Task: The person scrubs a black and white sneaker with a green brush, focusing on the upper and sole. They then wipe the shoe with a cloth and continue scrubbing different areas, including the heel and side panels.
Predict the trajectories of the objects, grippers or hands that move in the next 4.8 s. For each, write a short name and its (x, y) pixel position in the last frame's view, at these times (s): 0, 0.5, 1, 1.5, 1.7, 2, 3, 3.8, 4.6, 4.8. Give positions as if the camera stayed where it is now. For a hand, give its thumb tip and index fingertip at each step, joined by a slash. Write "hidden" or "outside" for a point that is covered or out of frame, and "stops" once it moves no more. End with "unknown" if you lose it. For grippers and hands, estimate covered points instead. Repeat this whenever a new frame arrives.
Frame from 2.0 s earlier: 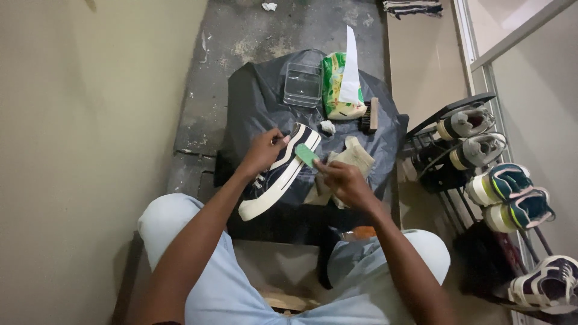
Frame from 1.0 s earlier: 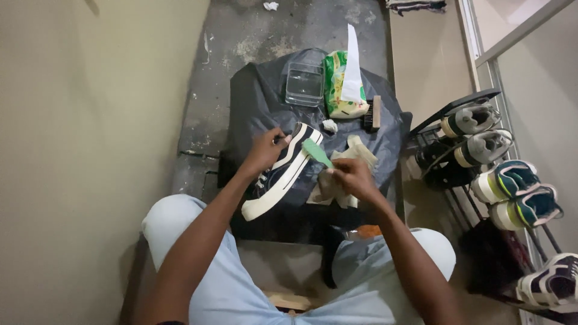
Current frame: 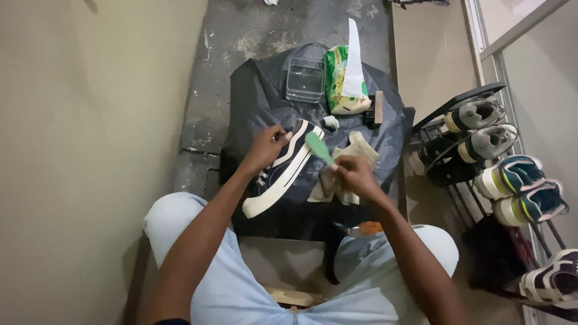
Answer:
green scrubbing brush: (323, 153) (323, 160) (378, 133) stops
beige cloth: (345, 164) (345, 164) (345, 164) (345, 164) (345, 164) (346, 160) (341, 155) (315, 174) (319, 177) (321, 176)
right hand: (330, 172)/(328, 172) (332, 176)/(330, 174) (387, 144)/(384, 137) (362, 168)/(358, 168) (355, 181)/(351, 174) (340, 185)/(336, 171) (318, 138)/(317, 132) (286, 189)/(279, 184) (295, 185)/(289, 181) (300, 179)/(294, 171)

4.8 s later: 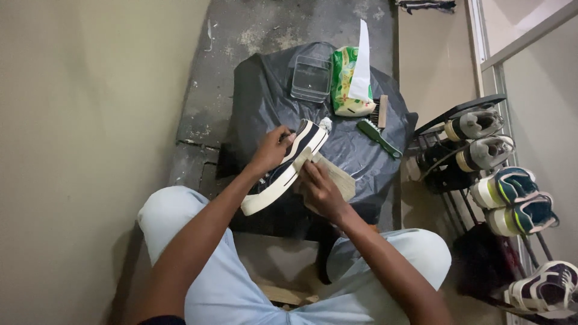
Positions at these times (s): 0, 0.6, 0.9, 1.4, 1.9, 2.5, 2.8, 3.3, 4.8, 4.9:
beige cloth: (331, 179) (320, 175) (326, 174) (322, 178) (333, 172) (327, 180) (318, 185) (328, 182) (314, 192) (319, 185)
right hand: (303, 178)/(298, 170) (323, 147)/(319, 139) (326, 143)/(322, 132) (328, 148)/(325, 137) (347, 147)/(345, 138) (326, 142)/(330, 130) (315, 156)/(307, 148) (287, 187)/(278, 182) (309, 172)/(304, 162) (324, 160)/(321, 151)

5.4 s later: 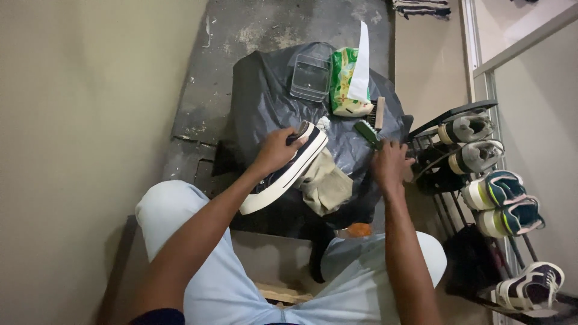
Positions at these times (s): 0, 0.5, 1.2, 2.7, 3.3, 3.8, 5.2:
black and white sneaker: (284, 170) (289, 175) (325, 145) (293, 149) (302, 148) (298, 149) (303, 160)
green scrubbing brush: (375, 139) (372, 142) (375, 134) (352, 164) (315, 178) (309, 179) (336, 181)
left hand: (306, 139)/(299, 139) (307, 144)/(305, 144) (319, 142)/(320, 129) (291, 126)/(288, 143) (301, 129)/(300, 141) (301, 131)/(302, 143) (311, 145)/(311, 151)
right hand: (375, 155)/(382, 145) (379, 152)/(380, 149) (376, 143)/(383, 144) (355, 163)/(359, 166) (323, 169)/(335, 179) (325, 160)/(335, 182) (358, 167)/(357, 177)

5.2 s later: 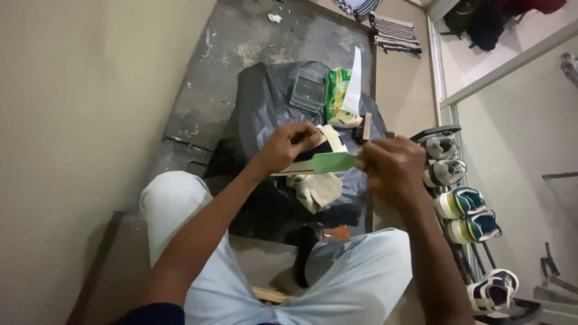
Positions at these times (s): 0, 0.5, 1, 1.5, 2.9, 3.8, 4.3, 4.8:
black and white sneaker: (312, 148) (308, 147) (295, 138) (286, 136) (334, 154) (329, 157) (326, 159) (324, 161)
green scrubbing brush: (344, 162) (389, 155) (337, 145) (317, 150) (328, 185) (326, 182) (323, 194) (325, 197)
left hand: (320, 135)/(319, 142) (313, 127)/(311, 136) (294, 115)/(290, 130) (276, 108)/(269, 123) (335, 127)/(346, 133) (337, 134)/(328, 140) (334, 137)/(326, 143) (326, 138)/(321, 143)
right hand: (360, 155)/(359, 162) (388, 154)/(398, 155) (340, 146)/(346, 148) (319, 155)/(322, 158) (330, 191)/(334, 189) (327, 188)/(329, 191) (322, 202)/(324, 205) (324, 205)/(325, 207)

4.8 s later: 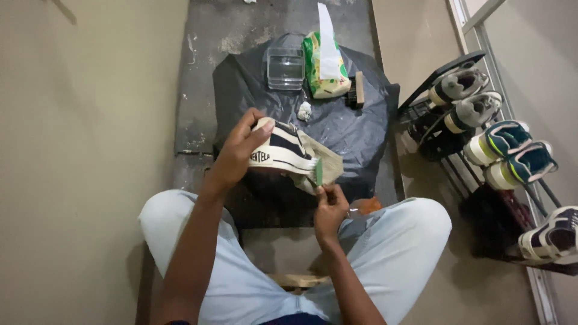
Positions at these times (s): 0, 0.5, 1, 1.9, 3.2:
green scrubbing brush: (319, 179) (324, 177) (321, 179) (312, 180) (307, 175)
right hand: (320, 187)/(321, 189) (326, 186)/(326, 189) (323, 187)/(324, 191) (309, 193)/(324, 184) (303, 202)/(300, 194)

